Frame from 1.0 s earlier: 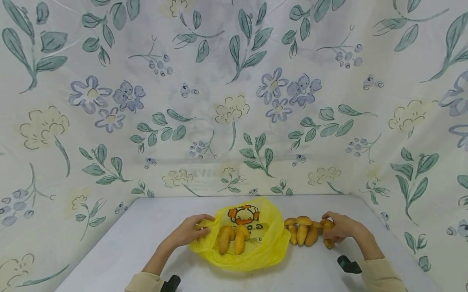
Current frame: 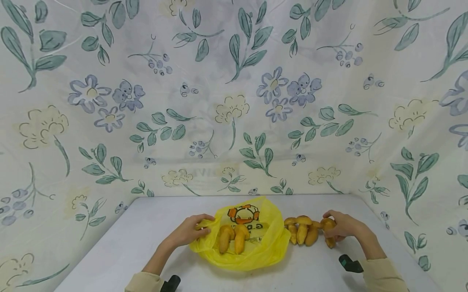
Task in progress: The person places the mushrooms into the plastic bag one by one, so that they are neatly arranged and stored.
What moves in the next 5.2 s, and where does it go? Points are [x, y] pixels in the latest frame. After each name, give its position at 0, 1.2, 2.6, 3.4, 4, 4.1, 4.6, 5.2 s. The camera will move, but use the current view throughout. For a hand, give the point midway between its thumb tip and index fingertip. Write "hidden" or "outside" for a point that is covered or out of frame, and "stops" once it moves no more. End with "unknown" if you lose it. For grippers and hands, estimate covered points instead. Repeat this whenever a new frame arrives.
yellow-brown mushroom: [329, 231] [328, 220] [313, 214] [300, 214] [291, 214] [289, 214] [279, 214] [276, 217]
right hand: [311, 226] [310, 215] [295, 211] [282, 208] [272, 208] [270, 208] [261, 209] [258, 212]

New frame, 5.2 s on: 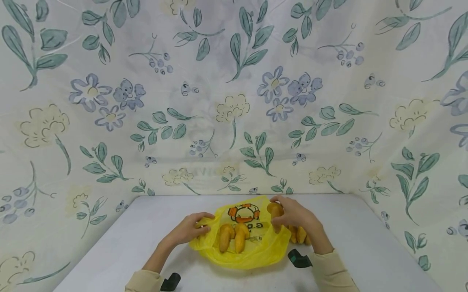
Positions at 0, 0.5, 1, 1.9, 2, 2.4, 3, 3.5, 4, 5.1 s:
yellow-brown mushroom: [276, 216] [270, 217] [262, 219] [254, 227] [254, 228] [254, 231] stops
right hand: [258, 211] [253, 212] [245, 213] [238, 224] [238, 224] [238, 227] [239, 228] [239, 227] [239, 227] [244, 219]

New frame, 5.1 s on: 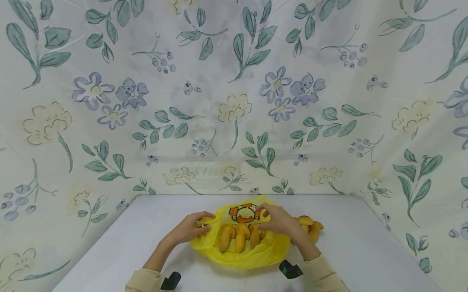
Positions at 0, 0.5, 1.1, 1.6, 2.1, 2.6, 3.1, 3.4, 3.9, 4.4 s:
right hand: [245, 218] [253, 215] [270, 214] [283, 217] [292, 215] [299, 217] [301, 221] [299, 223] stops

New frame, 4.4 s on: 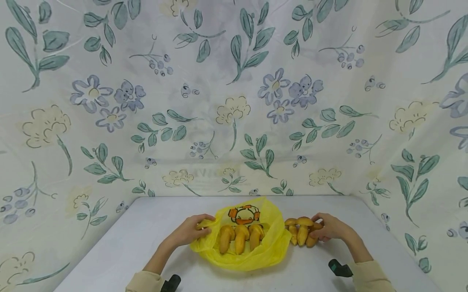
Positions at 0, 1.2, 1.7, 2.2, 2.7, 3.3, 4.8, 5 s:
thick-stemmed yellow-brown mushroom: [313, 234] [319, 236] [323, 236] [322, 237] [322, 237] [324, 235] [320, 224] [317, 223]
right hand: [298, 227] [305, 226] [309, 225] [307, 227] [306, 227] [307, 225] [305, 216] [302, 215]

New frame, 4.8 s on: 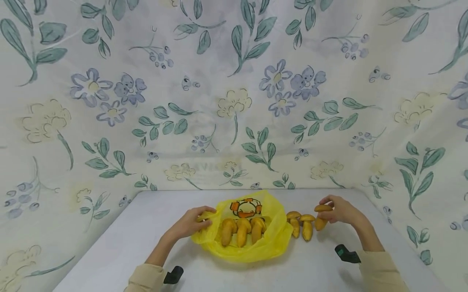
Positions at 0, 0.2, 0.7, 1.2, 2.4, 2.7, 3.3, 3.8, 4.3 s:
thick-stemmed yellow-brown mushroom: [322, 217] [319, 215] [309, 211] [291, 208] [255, 212] [246, 214] [232, 221] [226, 223] [223, 226]
right hand: [306, 209] [303, 208] [293, 203] [276, 200] [240, 203] [232, 206] [218, 213] [212, 215] [209, 216]

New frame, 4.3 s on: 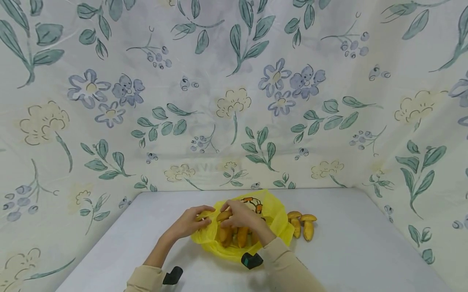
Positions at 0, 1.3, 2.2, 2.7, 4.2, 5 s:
right hand: [210, 217] [211, 218] [210, 219] [214, 216] [248, 208] [269, 209]

